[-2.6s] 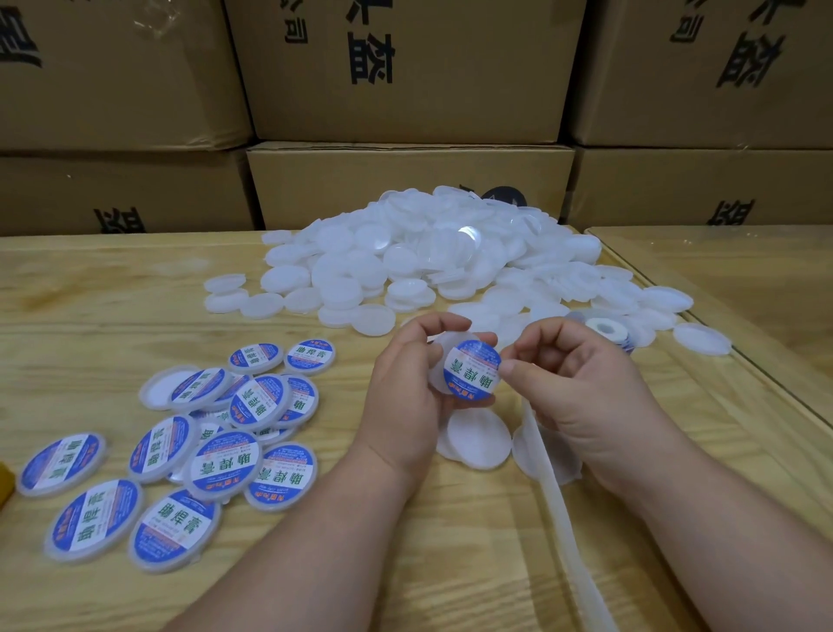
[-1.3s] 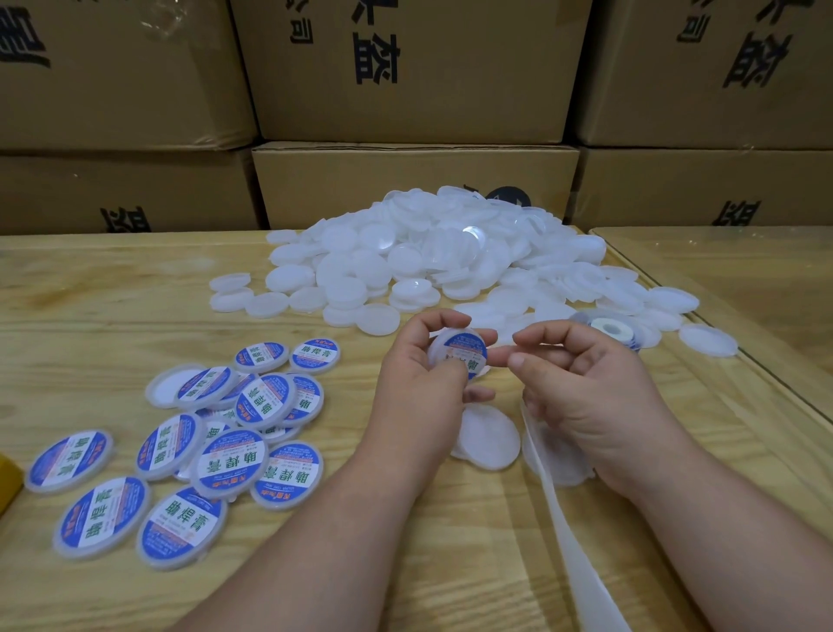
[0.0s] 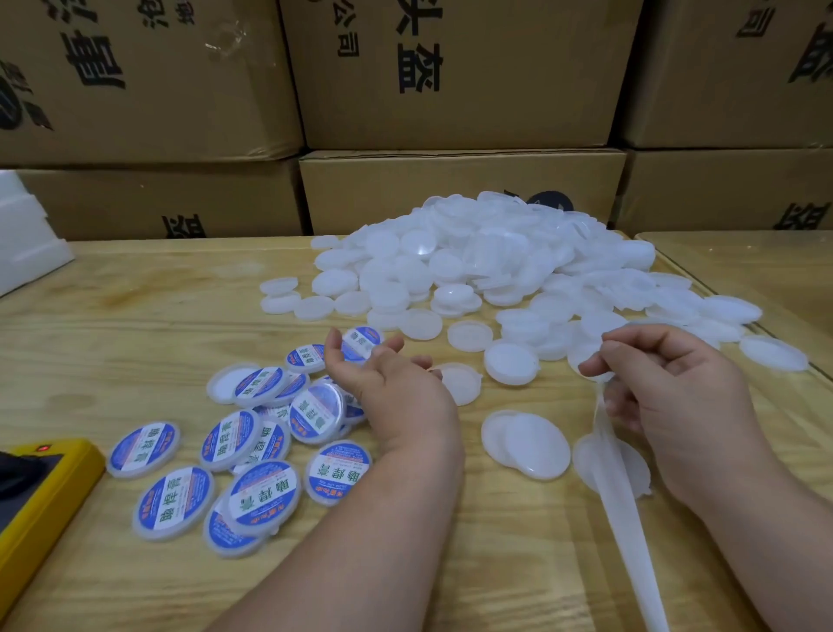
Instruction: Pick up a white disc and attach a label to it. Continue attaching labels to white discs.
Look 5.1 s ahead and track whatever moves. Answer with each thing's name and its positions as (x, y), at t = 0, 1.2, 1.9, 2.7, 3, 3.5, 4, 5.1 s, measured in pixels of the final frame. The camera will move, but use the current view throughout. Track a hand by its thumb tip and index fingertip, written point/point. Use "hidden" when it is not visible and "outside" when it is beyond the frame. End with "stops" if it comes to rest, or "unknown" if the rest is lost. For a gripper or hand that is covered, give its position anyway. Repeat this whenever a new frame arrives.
white plastic disc: (612, 466) (612, 466) (612, 466) (548, 422) (555, 426) (565, 430) (569, 419) (557, 402)
round blue label: hidden (637, 393) (636, 384) (616, 389) (613, 384) (602, 383) (603, 380) (595, 386)
label roll with backing strip: (601, 378) (671, 344) stops
left hand: (373, 352)/(333, 323) (689, 503)/(742, 517) (669, 517)/(612, 409) (570, 409)/(578, 395) (578, 414)/(589, 368) (562, 438)/(578, 379) (553, 393)/(581, 358) (592, 403)/(604, 368)
right hand: (606, 346)/(605, 341) (640, 358)/(648, 385) (645, 367)/(632, 386) (622, 378)/(661, 409) (601, 370)/(619, 408) (612, 394)/(628, 403) (615, 390)/(633, 401) (591, 406)/(604, 415)

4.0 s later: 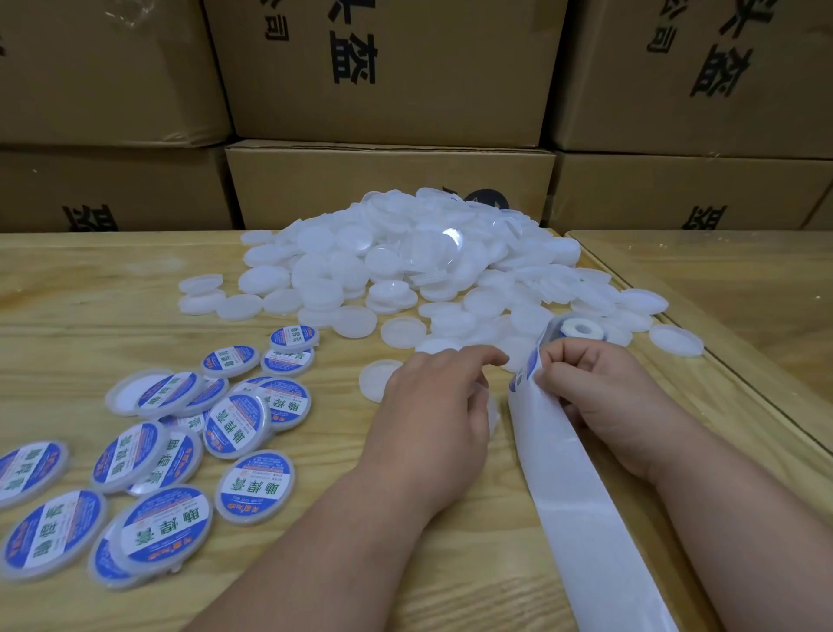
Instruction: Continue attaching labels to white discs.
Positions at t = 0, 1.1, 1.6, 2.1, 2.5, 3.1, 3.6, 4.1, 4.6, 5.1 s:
white plastic disc: (489, 412) (474, 396) (475, 398) (432, 375) (428, 373) (418, 370) (415, 366) (442, 376) (424, 370) (415, 346)
round blue label: (525, 371) (514, 378) (506, 379) (476, 368) (483, 360) (475, 362) (471, 357) (491, 340) (512, 332) (513, 332)
label roll with backing strip: (579, 332) (571, 335) (571, 335) (566, 331) (531, 327) stops
left hand: (478, 386)/(504, 351) (511, 394)/(521, 360) (505, 394)/(519, 359) (450, 365)/(471, 350) (452, 358)/(472, 352) (444, 354)/(464, 341) (439, 350)/(461, 340) (479, 371)/(465, 296) (440, 377)/(472, 366) (438, 332)/(429, 303)
right hand: (537, 381)/(550, 390) (511, 398)/(521, 405) (515, 406)/(500, 400) (548, 396)/(550, 382) (512, 373)/(509, 339) (502, 382)/(488, 354) (496, 380)/(486, 359) (515, 356)/(519, 342) (534, 344)/(541, 321) (536, 343)/(542, 322)

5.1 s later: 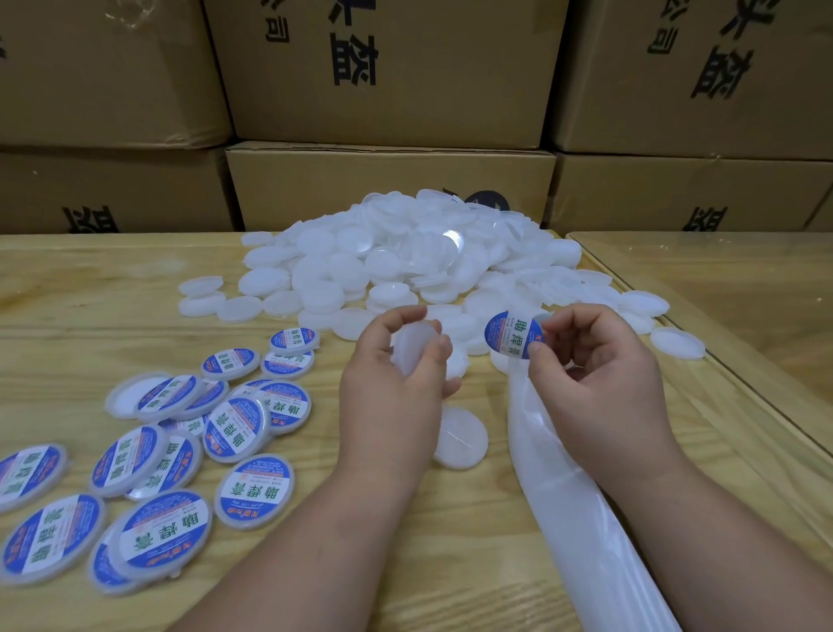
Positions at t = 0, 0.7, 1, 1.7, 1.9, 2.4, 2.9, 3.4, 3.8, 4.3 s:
white plastic disc: (415, 349) (438, 359) (448, 364) (463, 372) (462, 369) (444, 359) (400, 342) (386, 330) (334, 321) (319, 409)
round blue label: (514, 335) (505, 329) (487, 352) (472, 372) (465, 369) (444, 359) (400, 342) (383, 329) (327, 320) hidden
label roll with backing strip: (532, 329) (532, 329) (532, 329) (532, 329) (532, 329) (532, 329) (532, 329) (532, 329) (532, 329) (559, 334)
left hand: (439, 335)/(430, 306) (431, 346)/(434, 308) (436, 371)/(467, 331) (453, 350)/(480, 331) (450, 378)/(475, 333) (468, 351)/(467, 320) (437, 329)/(386, 288) (365, 297)/(416, 328) (355, 304)/(391, 306) (339, 320)/(365, 312)
right hand: (537, 346)/(543, 325) (532, 339)/(538, 328) (512, 354)/(519, 342) (493, 368)/(504, 353) (494, 365)/(504, 351) (528, 350)/(518, 350) (545, 347)/(534, 348) (548, 343)/(538, 345) (550, 346)/(536, 344) (524, 341)/(526, 373)

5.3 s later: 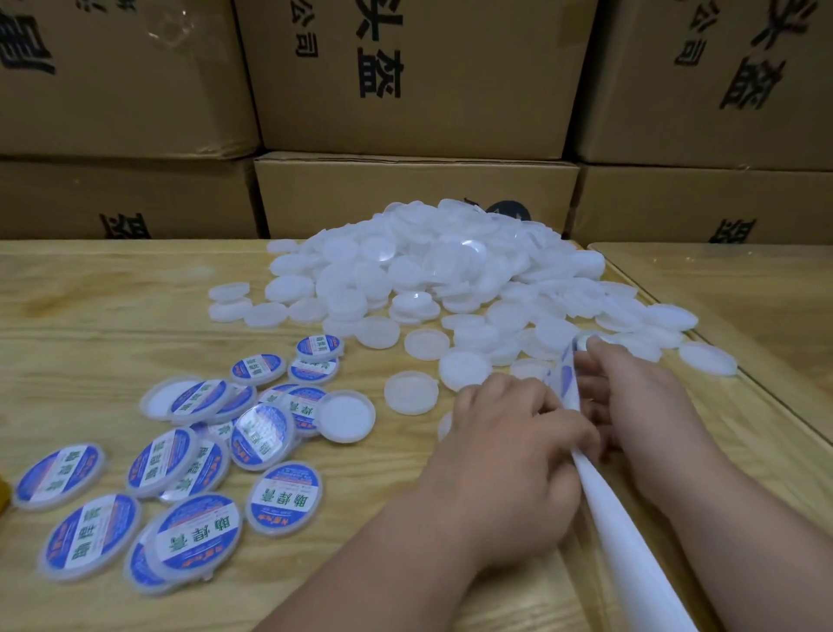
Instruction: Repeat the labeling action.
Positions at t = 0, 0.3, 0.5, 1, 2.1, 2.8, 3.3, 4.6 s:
white plastic disc: hidden hidden hidden hidden (517, 421) (519, 417) (519, 423) (507, 404)
round blue label: hidden (601, 419) (600, 423) (598, 416) (561, 413) (565, 412) (573, 416) (560, 409)
label roll with backing strip: (582, 349) (604, 347) stops
left hand: (573, 456)/(599, 451) (608, 515)/(645, 515) (605, 521)/(654, 514) (531, 448)/(534, 403) (574, 423)/(566, 380) (586, 421)/(569, 385) (567, 406)/(584, 379) (545, 387)/(547, 385)
right hand: (585, 340)/(553, 371) (576, 338)/(561, 368) (574, 376)/(570, 390) (587, 366)/(587, 391) (559, 374)/(560, 405) (560, 394)/(551, 412) (570, 398)/(564, 405) (606, 406)/(611, 410)

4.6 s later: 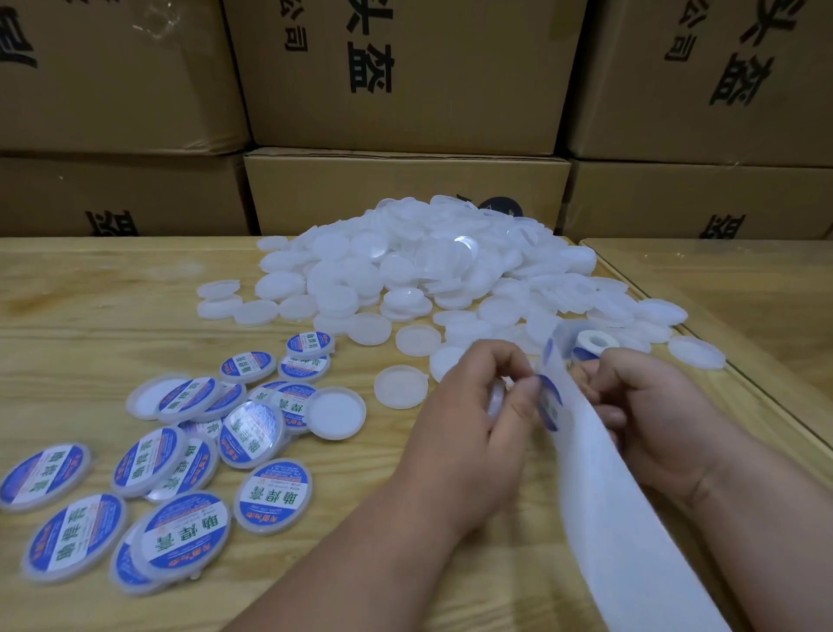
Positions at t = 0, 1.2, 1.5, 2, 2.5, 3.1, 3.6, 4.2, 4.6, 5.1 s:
white plastic disc: (496, 399) (453, 377) (460, 379) (470, 390) (463, 396) (471, 370) (477, 370) (498, 383) (497, 384) (485, 378)
round blue label: (548, 403) (505, 361) (514, 364) (524, 347) (543, 333) (549, 328) (519, 355) (504, 377) (500, 384) (485, 377)
label roll with backing strip: (594, 345) (573, 363) stops
left hand: (533, 381)/(535, 379) (485, 356)/(493, 334) (491, 362)/(499, 355) (496, 374)/(501, 327) (433, 371)/(464, 354) (476, 341)/(479, 332) (459, 370)/(482, 334) (480, 394)/(508, 349) (490, 364)/(514, 352) (483, 394)/(494, 338)
right hand: (595, 399)/(599, 404) (561, 340)/(569, 323) (537, 356)/(540, 351) (547, 347)/(566, 342) (568, 336)/(582, 333) (571, 334)/(588, 331) (541, 362)/(559, 347) (527, 371)/(545, 360) (523, 374)/(540, 367) (528, 363)/(540, 358)

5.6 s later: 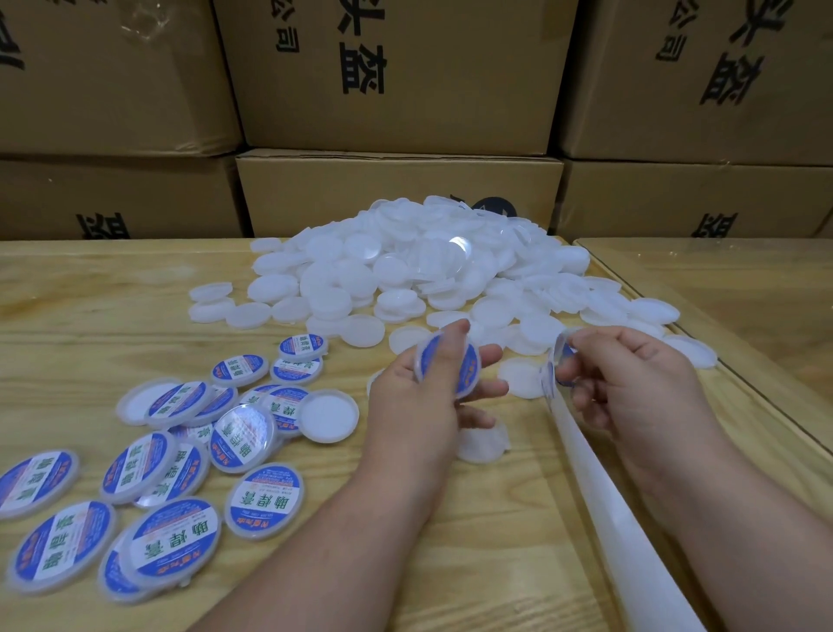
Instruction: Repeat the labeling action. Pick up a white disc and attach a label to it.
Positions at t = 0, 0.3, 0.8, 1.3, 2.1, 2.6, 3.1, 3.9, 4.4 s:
white plastic disc: (446, 365) (421, 344) (342, 352) (336, 376) stops
white plastic disc: (479, 438) (479, 438) (479, 438) (479, 438) (479, 438) (490, 420) (500, 403) (490, 410) (455, 390)
round blue label: (448, 365) (422, 343) (344, 351) (340, 361) (334, 375) stops
round blue label: (548, 381) hidden hidden hidden (541, 388) (540, 384) (544, 375) (521, 396) (500, 375)
label roll with backing strip: (570, 348) (574, 347) (579, 344) (578, 344) (583, 344) (584, 344) (585, 347) (587, 354) (568, 347)
left hand: (457, 325)/(469, 324) (429, 319)/(449, 318) (327, 344)/(394, 335) (314, 353)/(359, 347) (387, 339)/(373, 327) (512, 445)/(517, 382) (555, 390)/(534, 402) (516, 398)/(525, 383) (464, 383)/(487, 356)
right hand: (571, 336)/(565, 347) (569, 349)/(567, 370) (563, 357)/(566, 385) (561, 356)/(573, 387) (545, 372)/(566, 404) (554, 379)/(566, 407) (559, 363)/(545, 402) (534, 415)/(529, 406) (549, 394)/(548, 374)

